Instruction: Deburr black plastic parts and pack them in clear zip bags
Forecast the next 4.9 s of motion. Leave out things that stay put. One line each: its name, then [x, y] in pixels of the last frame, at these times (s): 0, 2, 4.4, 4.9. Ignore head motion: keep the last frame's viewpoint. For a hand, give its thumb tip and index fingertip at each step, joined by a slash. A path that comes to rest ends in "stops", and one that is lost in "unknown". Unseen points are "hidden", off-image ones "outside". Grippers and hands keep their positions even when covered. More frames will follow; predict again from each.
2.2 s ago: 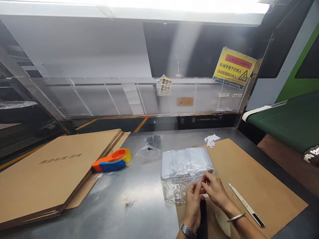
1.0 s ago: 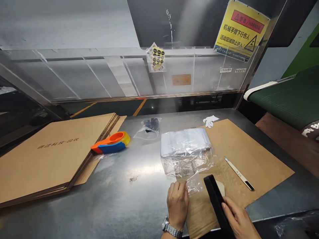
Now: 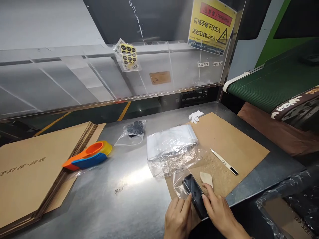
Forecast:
black plastic part: hidden [306, 65] [264, 87] [211, 182]
right hand: [204, 194]/[199, 187] outside [279, 100]/[268, 96] unknown

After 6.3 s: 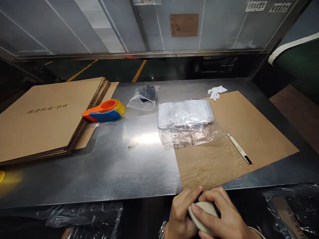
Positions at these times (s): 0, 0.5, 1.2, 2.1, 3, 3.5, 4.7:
black plastic part: [193, 209] [195, 219] hidden [189, 213] [186, 204] [178, 204] [199, 197]
beige wedge-shaped pad: [203, 214] [207, 213] [203, 203] [197, 191] [184, 232] [194, 215] [221, 158]
left hand: [201, 212]/[205, 194] [208, 222]/[209, 205] unknown
right hand: [208, 227]/[197, 206] [209, 220]/[196, 203] [202, 213]/[188, 194] [204, 201]/[191, 190] [183, 234]/[174, 224] [198, 226]/[187, 214] [201, 217]/[200, 187]

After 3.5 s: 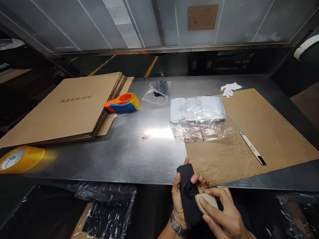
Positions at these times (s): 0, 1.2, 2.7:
black plastic part: [189, 193] [211, 188] [196, 195]
beige wedge-shaped pad: [206, 203] [232, 155] [232, 155]
left hand: [178, 172]/[186, 159] [212, 202]/[203, 173] [190, 174]/[210, 175]
right hand: [209, 215]/[199, 202] [213, 206]/[212, 179] [244, 148]/[242, 146]

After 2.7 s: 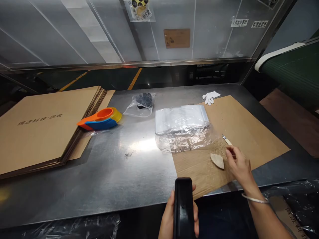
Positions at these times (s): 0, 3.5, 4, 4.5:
black plastic part: [183, 211] [140, 214] [137, 221] [141, 213]
left hand: [176, 189]/[197, 186] [113, 237]/[130, 197] outside/[128, 202] [116, 235]/[133, 195]

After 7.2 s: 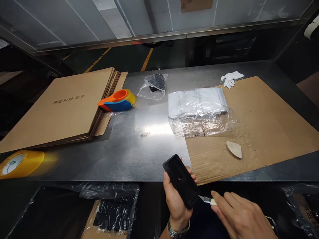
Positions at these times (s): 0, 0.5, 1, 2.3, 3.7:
black plastic part: [181, 181] [180, 183] [181, 183] [183, 179] [201, 185]
cream-handled craft knife: [215, 203] [214, 204] [213, 203] [216, 205] [209, 209]
left hand: [168, 170]/[181, 160] [166, 173]/[180, 161] [167, 172]/[181, 162] [173, 166]/[187, 159] [193, 167]/[208, 179]
right hand: [218, 208]/[211, 194] [217, 208]/[211, 193] [216, 207]/[210, 192] [211, 200]/[210, 214] [204, 209]/[206, 214]

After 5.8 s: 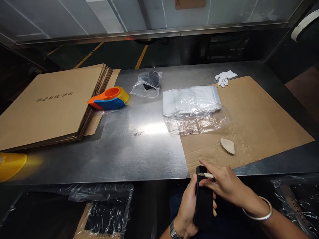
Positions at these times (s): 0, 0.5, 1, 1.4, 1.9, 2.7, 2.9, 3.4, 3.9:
black plastic part: [203, 198] [206, 199] [201, 192] [198, 191] [192, 184] [189, 183] [194, 187] [192, 187] [189, 186]
cream-handled craft knife: [209, 176] [213, 169] [214, 174] [224, 167] [217, 211] [209, 194] [214, 174] [224, 174] [219, 180]
left hand: [196, 174]/[212, 187] [197, 176]/[216, 194] [192, 176]/[206, 183] [189, 172]/[208, 175] [185, 167]/[201, 169] [179, 167]/[196, 166] [184, 168]/[200, 169] [177, 165]/[194, 168] [184, 176]/[178, 165]
right hand: [201, 183]/[196, 164] [205, 166]/[208, 175] [204, 178]/[203, 174] [211, 159]/[214, 171] [216, 203]/[195, 200] [198, 194]/[208, 200] [204, 171]/[212, 182] [208, 176]/[205, 169] [219, 185]/[208, 176]

